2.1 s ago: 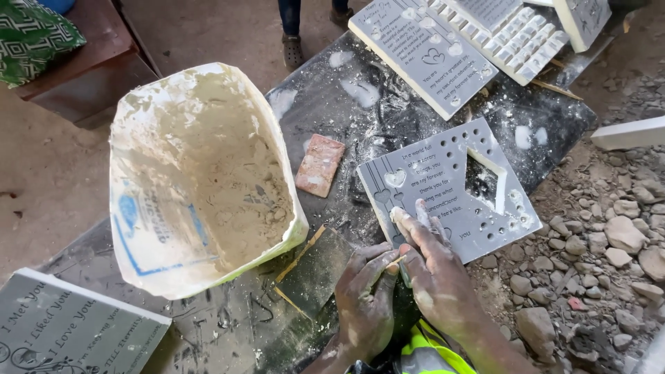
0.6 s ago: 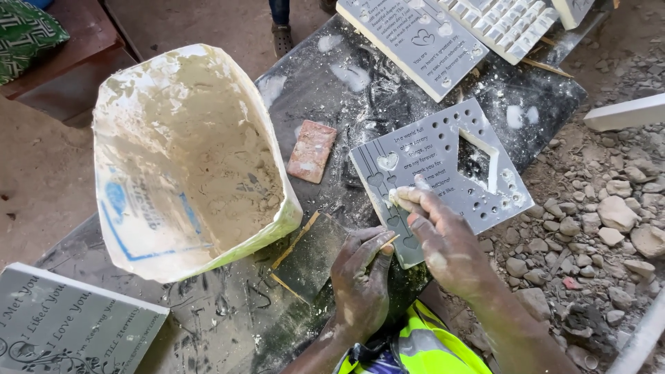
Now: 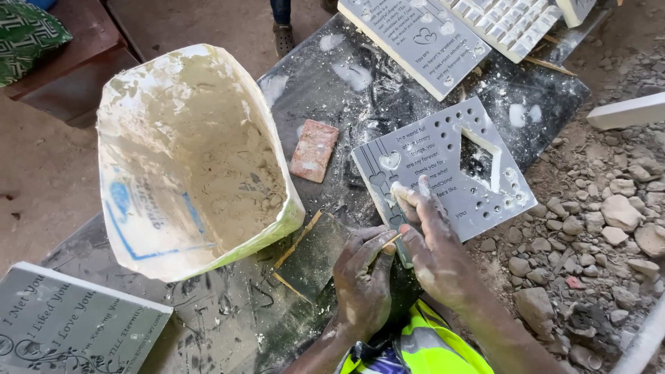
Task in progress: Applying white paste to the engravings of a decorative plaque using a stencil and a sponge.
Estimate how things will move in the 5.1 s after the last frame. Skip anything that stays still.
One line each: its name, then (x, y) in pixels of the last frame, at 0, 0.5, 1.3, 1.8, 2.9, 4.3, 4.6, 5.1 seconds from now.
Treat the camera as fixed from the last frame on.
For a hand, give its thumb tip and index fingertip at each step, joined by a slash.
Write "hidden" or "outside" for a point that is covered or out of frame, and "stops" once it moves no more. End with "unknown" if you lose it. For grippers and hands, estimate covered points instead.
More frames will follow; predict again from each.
thin wooden stick: (392, 240) (391, 240) (391, 240) (391, 241) (378, 236) (368, 233) stops
left hand: (386, 245)/(388, 234) (388, 245)/(389, 234) (389, 244)/(389, 233) (389, 245)/(391, 234) (380, 243)/(382, 232) (375, 243)/(375, 232) (370, 249)/(367, 239) (381, 254)/(362, 237)
right hand: (406, 228)/(401, 191) (417, 228)/(406, 197) (408, 220)/(391, 198) (416, 220)/(404, 193) (428, 234)/(409, 214) (415, 249)/(398, 217) (428, 241)/(415, 218) (419, 242)/(405, 223)

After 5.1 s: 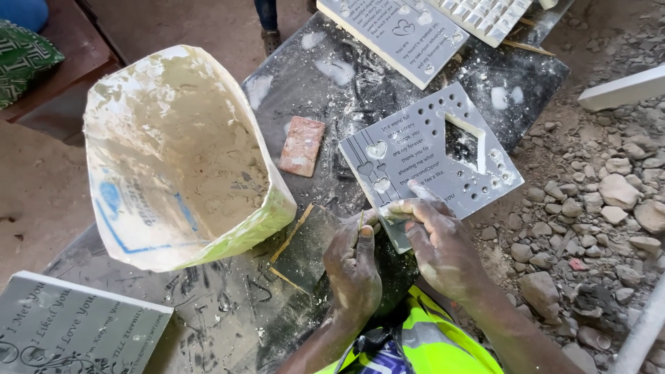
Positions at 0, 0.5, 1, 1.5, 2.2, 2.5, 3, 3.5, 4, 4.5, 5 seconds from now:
left hand: (372, 242)/(353, 226) (365, 228)/(366, 217) (365, 230)/(363, 218) (365, 229)/(367, 217) (365, 226)/(367, 217) (369, 229)/(368, 218) (373, 238)/(357, 227) (375, 239)/(357, 230) (372, 229)/(374, 214) (374, 228)/(377, 214) (367, 230)/(373, 220)
right hand: (407, 225)/(392, 208) (402, 223)/(394, 204) (398, 228)/(391, 207) (412, 219)/(401, 197) (428, 209)/(413, 194) (437, 236)/(423, 213) (428, 266)/(413, 228) (430, 249)/(412, 217) (423, 255)/(408, 225) (427, 252)/(405, 228) (434, 235)/(416, 223)

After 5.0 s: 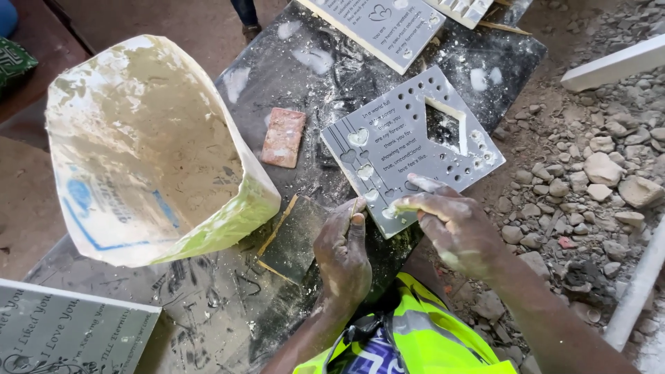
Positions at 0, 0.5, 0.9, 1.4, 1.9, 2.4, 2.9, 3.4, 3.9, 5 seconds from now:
left hand: (353, 217)/(359, 208) (357, 216)/(361, 204) (365, 230)/(344, 218) (366, 228)/(346, 216) (358, 216)/(358, 204) (363, 226)/(350, 213) (362, 221)/(350, 211) (358, 216)/(363, 203) (360, 215)/(360, 201) (348, 216)/(351, 201)
right hand: (420, 219)/(402, 208) (418, 215)/(398, 205) (406, 231)/(388, 211) (414, 222)/(402, 189) (417, 211)/(406, 186) (406, 219)/(396, 197) (411, 213)/(401, 190) (416, 205)/(401, 188) (414, 200)/(403, 180) (361, 190)/(340, 165)

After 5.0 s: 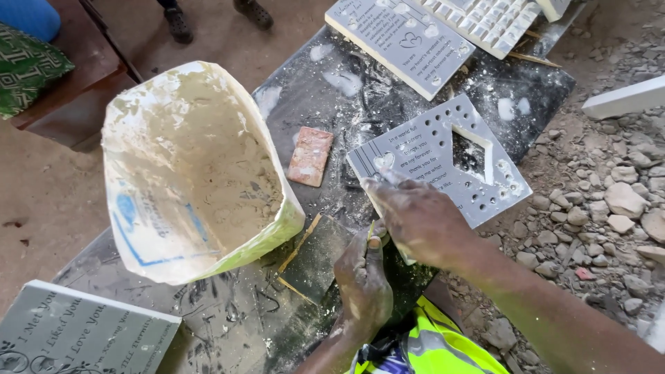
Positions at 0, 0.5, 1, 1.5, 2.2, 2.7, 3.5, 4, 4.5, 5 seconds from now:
thin wooden stick: (371, 232) (403, 235) (397, 230) (396, 228) (396, 227) (393, 237) (391, 231) (391, 233) (396, 235) (388, 233)
left hand: (373, 241)/(374, 224) (390, 249)/(394, 230) (393, 239)/(393, 226) (388, 242)/(387, 221) (387, 239)/(386, 224) (386, 244)/(392, 229) (383, 246)/(374, 231) (381, 246)/(380, 229) (381, 260)/(378, 238) (375, 256)/(369, 234)
right hand: (386, 214)/(366, 188) (396, 205)/(376, 175) (212, 138)/(194, 150) (254, 216)/(248, 222) (209, 217)/(216, 220) (387, 110)/(369, 144) (400, 205)/(384, 175) (388, 199)/(375, 179) (393, 202)/(388, 178) (393, 189)/(378, 171)

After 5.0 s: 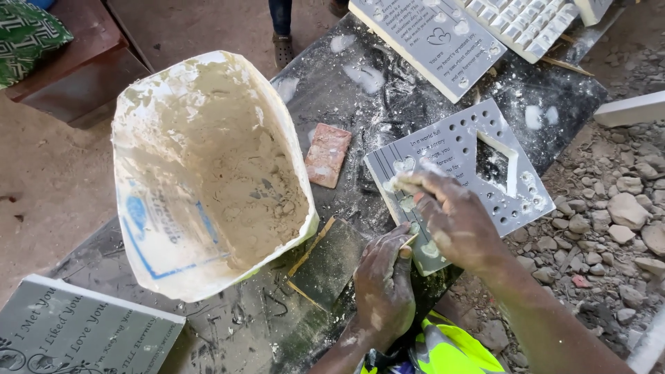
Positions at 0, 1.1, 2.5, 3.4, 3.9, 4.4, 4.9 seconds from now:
left hand: (393, 262)/(393, 242) (403, 249)/(409, 233) (407, 249)/(412, 229) (404, 248)/(406, 233) (409, 249)/(412, 239) (406, 247)/(412, 236) (421, 245)/(425, 231)
right hand: (418, 194)/(402, 174) (429, 182)/(410, 175) (428, 195)/(416, 176) (462, 170)/(443, 158) (520, 214)/(498, 199) (581, 234)/(565, 218) (580, 223)/(553, 199)

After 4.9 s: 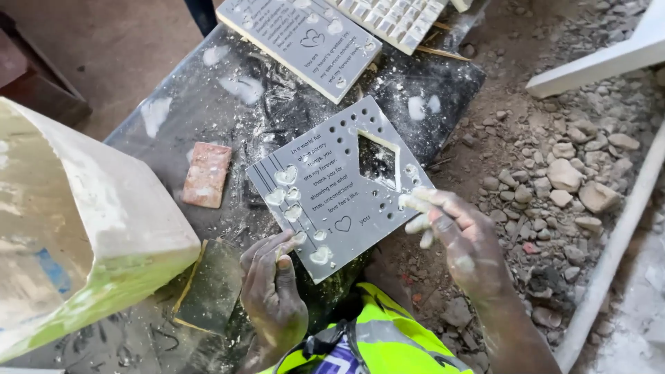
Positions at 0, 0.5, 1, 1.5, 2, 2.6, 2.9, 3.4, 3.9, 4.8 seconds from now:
thin wooden stick: (283, 251) (304, 207) (307, 205) (308, 203) (308, 203) (306, 204) (306, 205) (310, 199) (314, 195) (309, 195)
left hand: (282, 259)/(294, 243) (302, 215)/(308, 206) (310, 210)/(311, 204) (306, 209)/(315, 202) (307, 210)/(316, 203) (305, 211)/(311, 202) (306, 212)/(307, 204) (306, 208)/(315, 208) (310, 208)/(311, 205) (304, 206)/(302, 206)
right hand: (431, 214)/(415, 192) (397, 222)/(394, 192) (399, 211)/(386, 192) (396, 208)/(385, 186) (400, 214)/(386, 189) (399, 244)/(381, 209) (397, 232)/(377, 201) (386, 160)/(370, 150) (18, 258)/(71, 274) outside

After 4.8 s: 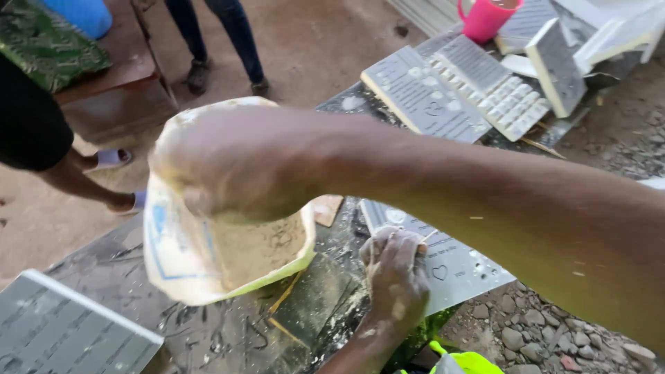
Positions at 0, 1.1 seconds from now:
right hand: (185, 197)/(196, 211) (485, 203)/(467, 203)

